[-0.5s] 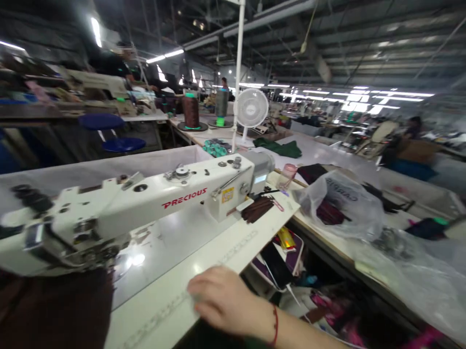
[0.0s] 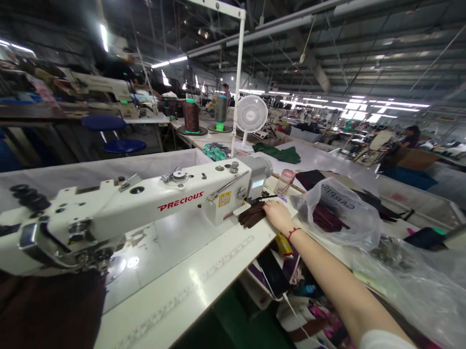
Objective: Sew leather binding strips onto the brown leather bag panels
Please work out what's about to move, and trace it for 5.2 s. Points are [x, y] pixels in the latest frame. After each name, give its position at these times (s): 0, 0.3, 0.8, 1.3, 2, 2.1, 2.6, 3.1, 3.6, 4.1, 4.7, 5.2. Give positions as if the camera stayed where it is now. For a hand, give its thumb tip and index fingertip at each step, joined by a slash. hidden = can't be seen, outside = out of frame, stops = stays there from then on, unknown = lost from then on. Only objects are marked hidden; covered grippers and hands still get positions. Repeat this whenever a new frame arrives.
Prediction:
short brown leather tab: hidden [262, 223] outside outside [85, 277] [87, 275] [88, 275] [86, 277] hidden hidden hidden hidden
right hand: [262, 211]/[263, 209] [262, 224]/[257, 223] outside outside [88, 309]/[93, 299] [88, 309]/[90, 295] [94, 307]/[92, 288] [92, 305]/[93, 287] [90, 305]/[92, 290] [116, 260]/[117, 266] [122, 245]/[125, 258] [115, 257]/[122, 265]

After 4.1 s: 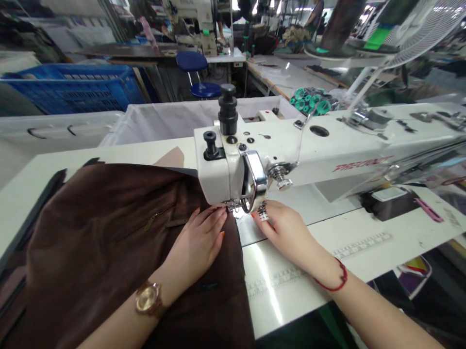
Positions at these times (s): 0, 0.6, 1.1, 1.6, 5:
brown leather bag panel: [131, 247] [131, 248] [132, 249] [70, 327] [321, 313]
right hand: [257, 214]/[255, 219] [256, 199]/[257, 212] [251, 209]/[254, 218] outside [240, 257]/[232, 229]

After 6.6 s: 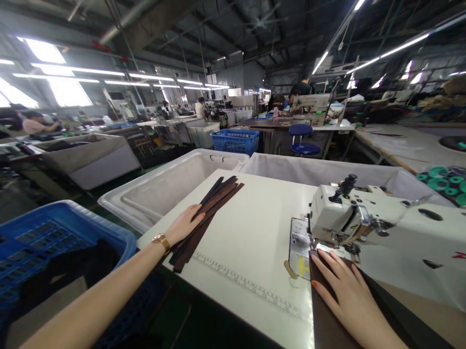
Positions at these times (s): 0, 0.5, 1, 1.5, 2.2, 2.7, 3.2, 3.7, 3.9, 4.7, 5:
brown leather bag panel: [339, 332] [340, 332] outside outside outside outside [328, 321] [323, 307] [339, 333] outside outside
long brown leather binding strip: hidden [189, 206] [218, 237] [224, 269] [210, 233] [233, 235] [228, 206] [209, 215] [219, 234] [314, 318] [316, 314]
left hand: [203, 216]/[202, 206] [196, 205]/[194, 204] [215, 246]/[215, 245] [219, 277]/[220, 279] [197, 224]/[209, 221] [245, 200]/[245, 197] [251, 202]/[255, 199] [256, 209]/[257, 204] [271, 228]/[273, 220] [304, 287]/[318, 283] [302, 281]/[316, 275]
right hand: [317, 281]/[313, 257] [317, 281]/[313, 257] [318, 281]/[314, 258] [320, 283]/[314, 259] [320, 283]/[314, 259] [320, 282]/[314, 257] [317, 284]/[313, 256] [316, 283]/[312, 257] [317, 280]/[313, 256] [325, 285]/[318, 262] [326, 285]/[316, 260]

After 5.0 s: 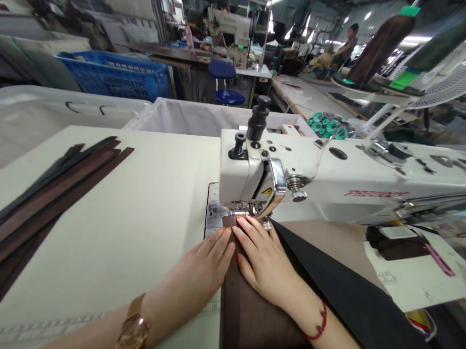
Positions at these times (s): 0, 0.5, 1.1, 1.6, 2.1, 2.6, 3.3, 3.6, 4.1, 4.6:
brown leather bag panel: [280, 320] [279, 316] [275, 315] [276, 307] outside outside outside outside outside outside
long brown leather binding strip: [231, 296] [232, 292] [232, 291] [231, 295] [232, 343] outside outside outside outside outside
left hand: [218, 261]/[233, 245] [219, 258]/[232, 243] [223, 251]/[233, 238] [223, 252]/[234, 238] [224, 319]/[240, 291] outside outside outside outside outside
right hand: [243, 253]/[233, 229] [242, 253]/[233, 227] [243, 248]/[234, 224] [243, 249]/[232, 223] [249, 275]/[240, 244] [265, 310]/[257, 268] [265, 311]/[256, 268] [265, 313]/[255, 269] [264, 307]/[255, 265] [258, 283]/[251, 247]

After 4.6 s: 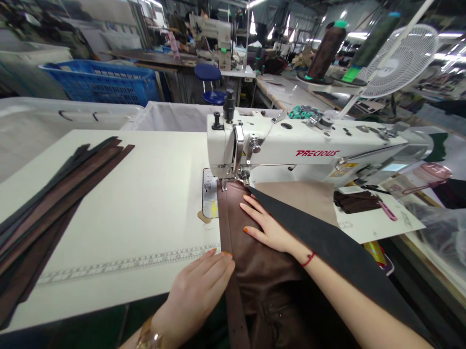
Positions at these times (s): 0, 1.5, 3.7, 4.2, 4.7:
brown leather bag panel: [277, 276] [275, 252] [260, 242] [261, 242] [276, 274]
long brown leather binding strip: [230, 267] [234, 247] [236, 224] [236, 222] [228, 224]
left hand: [225, 277]/[237, 266] [223, 234]/[233, 231] [223, 204]/[226, 202] [222, 200]/[226, 200] [215, 232]/[214, 240]
right hand: [245, 229]/[239, 206] [241, 203]/[236, 186] unknown

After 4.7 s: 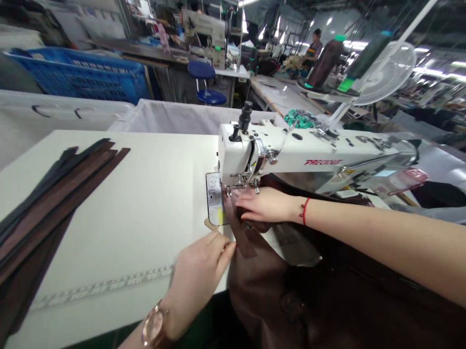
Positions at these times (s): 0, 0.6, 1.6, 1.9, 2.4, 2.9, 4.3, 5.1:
brown leather bag panel: [291, 281] [290, 297] [230, 291] [227, 275] [222, 302] [222, 286] [213, 280] [225, 281]
long brown leather binding strip: [239, 233] [239, 213] [231, 244] [235, 238] [231, 240] [233, 239] [231, 216] [237, 231]
left hand: [229, 242]/[226, 250] [226, 280]/[225, 289] [210, 233]/[189, 230] [201, 221]/[196, 217] [211, 232]/[219, 230] [208, 245]/[229, 241] [229, 226]/[234, 223] [231, 237]/[231, 241]
right hand: [243, 217]/[235, 208] [251, 236]/[235, 232] [241, 241]/[228, 219] [251, 232]/[244, 223] [247, 237]/[245, 235] [250, 247]/[243, 241] [241, 219]/[235, 222] [237, 240]/[241, 248]

